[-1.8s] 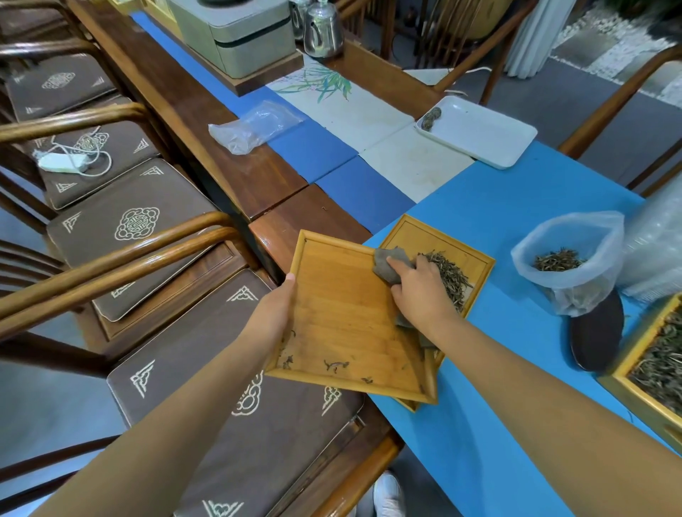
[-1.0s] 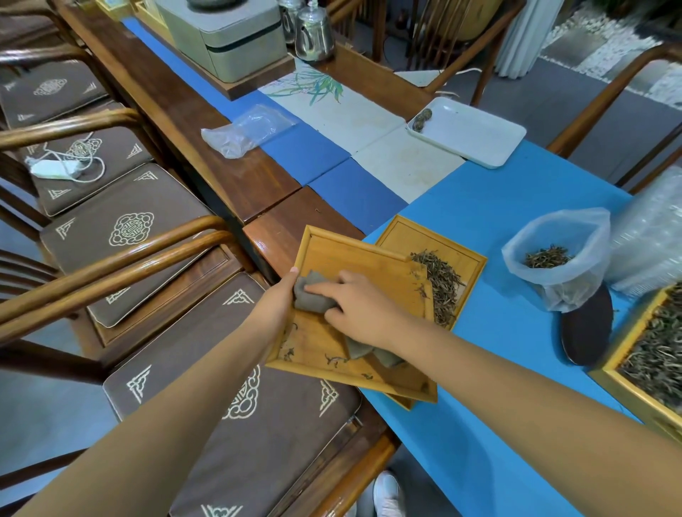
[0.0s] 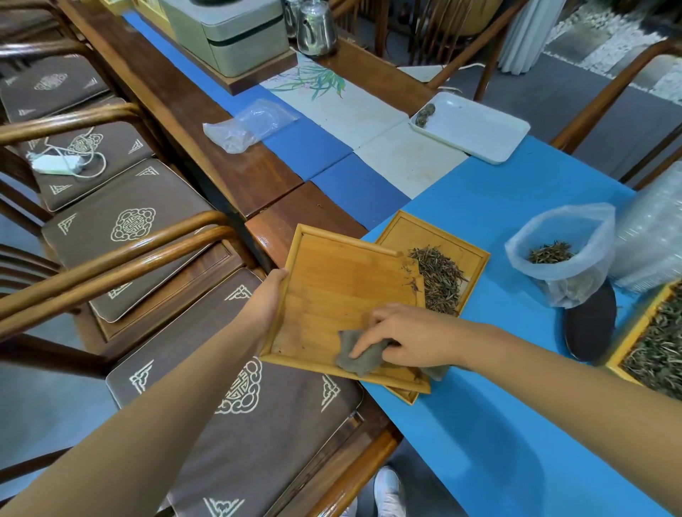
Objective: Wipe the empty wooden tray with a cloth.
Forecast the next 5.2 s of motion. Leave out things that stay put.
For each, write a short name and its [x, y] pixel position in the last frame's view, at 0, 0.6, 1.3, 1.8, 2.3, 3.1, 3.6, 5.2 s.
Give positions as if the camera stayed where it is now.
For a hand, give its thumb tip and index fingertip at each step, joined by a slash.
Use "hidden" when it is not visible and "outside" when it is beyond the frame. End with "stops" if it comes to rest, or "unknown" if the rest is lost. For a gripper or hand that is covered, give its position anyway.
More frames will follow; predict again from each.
square wooden tray: [350, 307] [356, 306] [350, 299] [354, 306] [353, 311] [349, 317] [339, 330] [338, 324]
grey cloth: [375, 355] [379, 345] [423, 342] [422, 342] [430, 305] [420, 334] [418, 289] [435, 283]
left hand: [282, 268]/[306, 288] [291, 269]/[312, 288] [280, 265]/[301, 283] [286, 265]/[299, 285] [282, 267]/[301, 292] [280, 269]/[296, 298] [272, 275]/[291, 307] [264, 281]/[278, 310]
right hand: [376, 348]/[345, 352] [377, 340]/[343, 332] [413, 347]/[396, 327] [410, 349]/[396, 329] [413, 305]/[404, 281] [407, 334]/[397, 312] [420, 292]/[411, 278] [429, 273]/[430, 254]

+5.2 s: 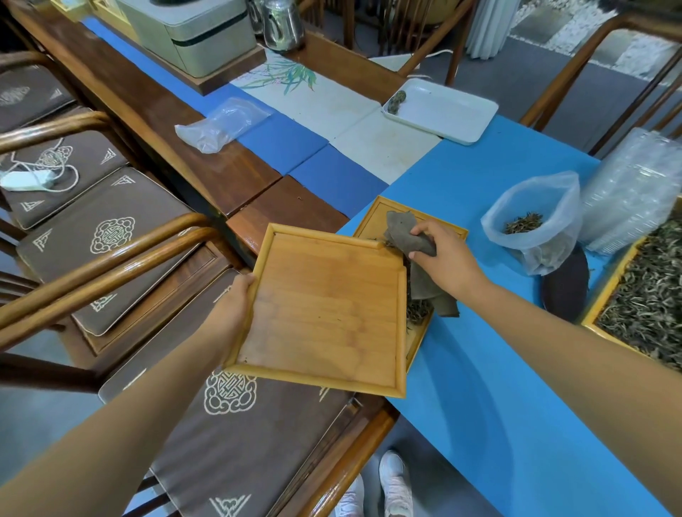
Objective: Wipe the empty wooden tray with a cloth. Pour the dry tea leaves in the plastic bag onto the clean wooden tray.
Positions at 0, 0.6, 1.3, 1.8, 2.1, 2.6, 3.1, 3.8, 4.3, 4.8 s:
square wooden tray: [325, 308] [411, 320] [572, 440] [575, 452] [578, 454] [574, 451] [567, 446] [586, 459] stops
grey cloth: [416, 261] [537, 296] outside outside outside outside outside outside outside outside
left hand: [249, 274]/[266, 302] [341, 270]/[352, 289] [527, 359]/[535, 371] [539, 379]/[546, 406] [549, 386]/[547, 408] [551, 387]/[541, 400] [546, 386]/[531, 384] [584, 342]/[564, 331] [556, 302]/[540, 296] [499, 259]/[487, 261]
right hand: [409, 252]/[409, 233] [524, 286]/[535, 267] outside outside outside outside outside outside outside outside

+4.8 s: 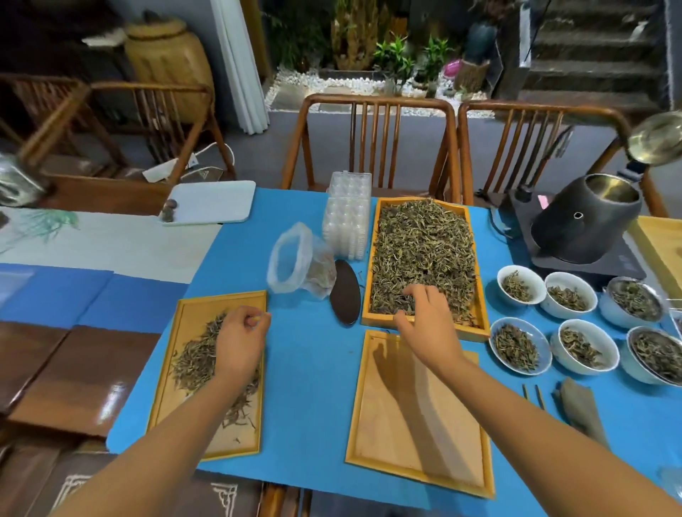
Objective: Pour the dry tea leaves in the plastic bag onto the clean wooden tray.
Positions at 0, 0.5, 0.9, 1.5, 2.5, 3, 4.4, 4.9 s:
translucent plastic tea bag: [303, 263] [303, 263] [303, 263] [299, 262] [342, 279] [420, 367] [435, 403] [438, 393]
small batch of dry tea leaves: [317, 274] [317, 274] [317, 274] [301, 269] [350, 300] [423, 387] [415, 394] [423, 413]
left hand: [267, 313]/[263, 318] [273, 312]/[267, 315] [313, 302]/[294, 303] [312, 285]/[308, 285] [332, 297]/[333, 293] [406, 380]/[411, 375] [422, 411]/[439, 422] [425, 394]/[442, 407]
right hand: [400, 308]/[404, 289] [343, 282]/[345, 266] [322, 274]/[328, 248] [319, 270]/[324, 242] [355, 293]/[369, 284] [434, 381]/[453, 374] [421, 365]/[444, 361] [411, 344]/[440, 344]

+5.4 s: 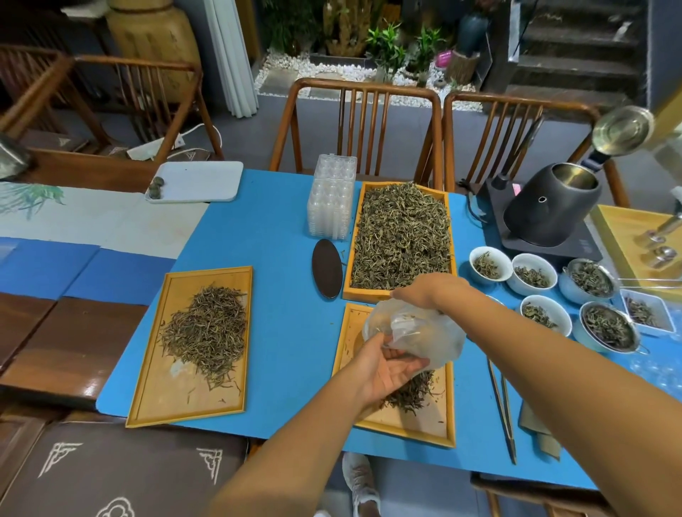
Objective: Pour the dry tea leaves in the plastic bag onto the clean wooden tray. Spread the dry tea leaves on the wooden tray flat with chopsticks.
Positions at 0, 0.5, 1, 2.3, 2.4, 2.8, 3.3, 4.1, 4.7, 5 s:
translucent plastic tea bag: [413, 334] [379, 286] [337, 236] [325, 242] stops
small batch of dry tea leaves: [405, 384] [405, 384] [405, 384] [405, 384] [405, 384] [405, 384] [405, 384] [405, 384] [396, 371] [394, 369]
wooden chopstick-style tongs: [502, 409] [502, 409] [502, 409] [502, 409] [502, 409] [502, 409] [502, 409] [458, 374] [422, 381] [416, 366]
left hand: [395, 332]/[412, 344] [366, 294]/[375, 301] [315, 244]/[313, 241] [315, 260]/[306, 255] [316, 266]/[307, 260] [312, 314]/[311, 301] [320, 351]/[328, 334] [341, 350]/[337, 335] stops
right hand: [391, 290]/[416, 296] [391, 266]/[402, 274] [348, 257]/[360, 250] [349, 260]/[363, 254] [354, 264]/[368, 256] [415, 313]/[420, 300] [486, 388]/[509, 381] [454, 386]/[457, 371] [425, 391]/[421, 369] [416, 375]/[415, 355]

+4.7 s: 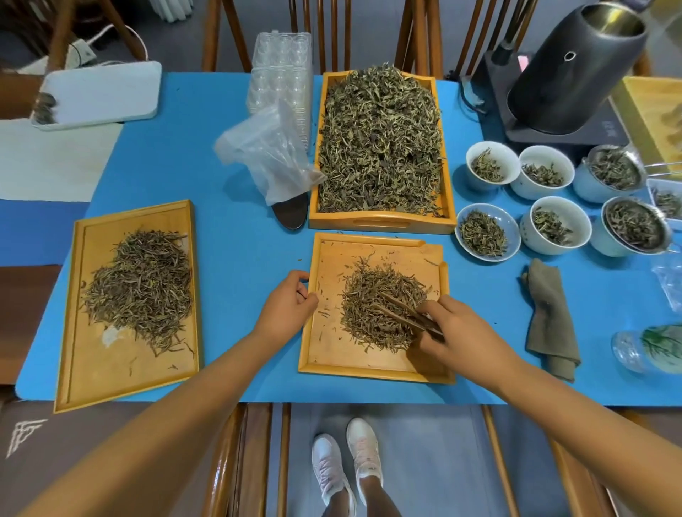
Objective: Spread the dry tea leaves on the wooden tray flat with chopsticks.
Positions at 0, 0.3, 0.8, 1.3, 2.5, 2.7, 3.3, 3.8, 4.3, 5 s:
small batch of dry tea leaves: [383, 306] [380, 304] [376, 299] [377, 299] [369, 302] [369, 302] [369, 301] [376, 299] [371, 293] [371, 294]
wooden chopstick-style tongs: [413, 318] [405, 300] [397, 279] [390, 303] [374, 276] [376, 279] [387, 276] [413, 331] [373, 326] [370, 334]
right hand: [418, 328]/[412, 302] [406, 311]/[403, 286] [399, 285]/[397, 261] [401, 310]/[397, 290] [383, 285]/[380, 266] [385, 290]/[380, 269] [394, 287]/[390, 267] [425, 344]/[416, 324] [390, 332]/[381, 314] [388, 341]/[378, 323]

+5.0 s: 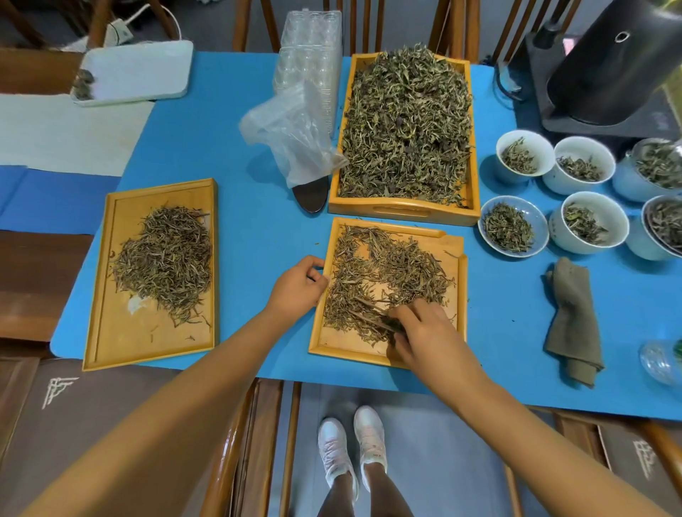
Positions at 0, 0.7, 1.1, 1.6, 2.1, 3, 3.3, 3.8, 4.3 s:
wooden chopstick-style tongs: [382, 320] [403, 334] [396, 353] [433, 357] [422, 327] [412, 312] [438, 322] [451, 336] [483, 372]
right hand: [399, 330]/[391, 311] [427, 362]/[419, 338] [416, 370]/[408, 352] [451, 388]/[446, 367] [439, 351]/[434, 329] [427, 329]/[422, 309] [450, 346]/[450, 328] [466, 366]/[465, 344] [496, 409]/[490, 379]

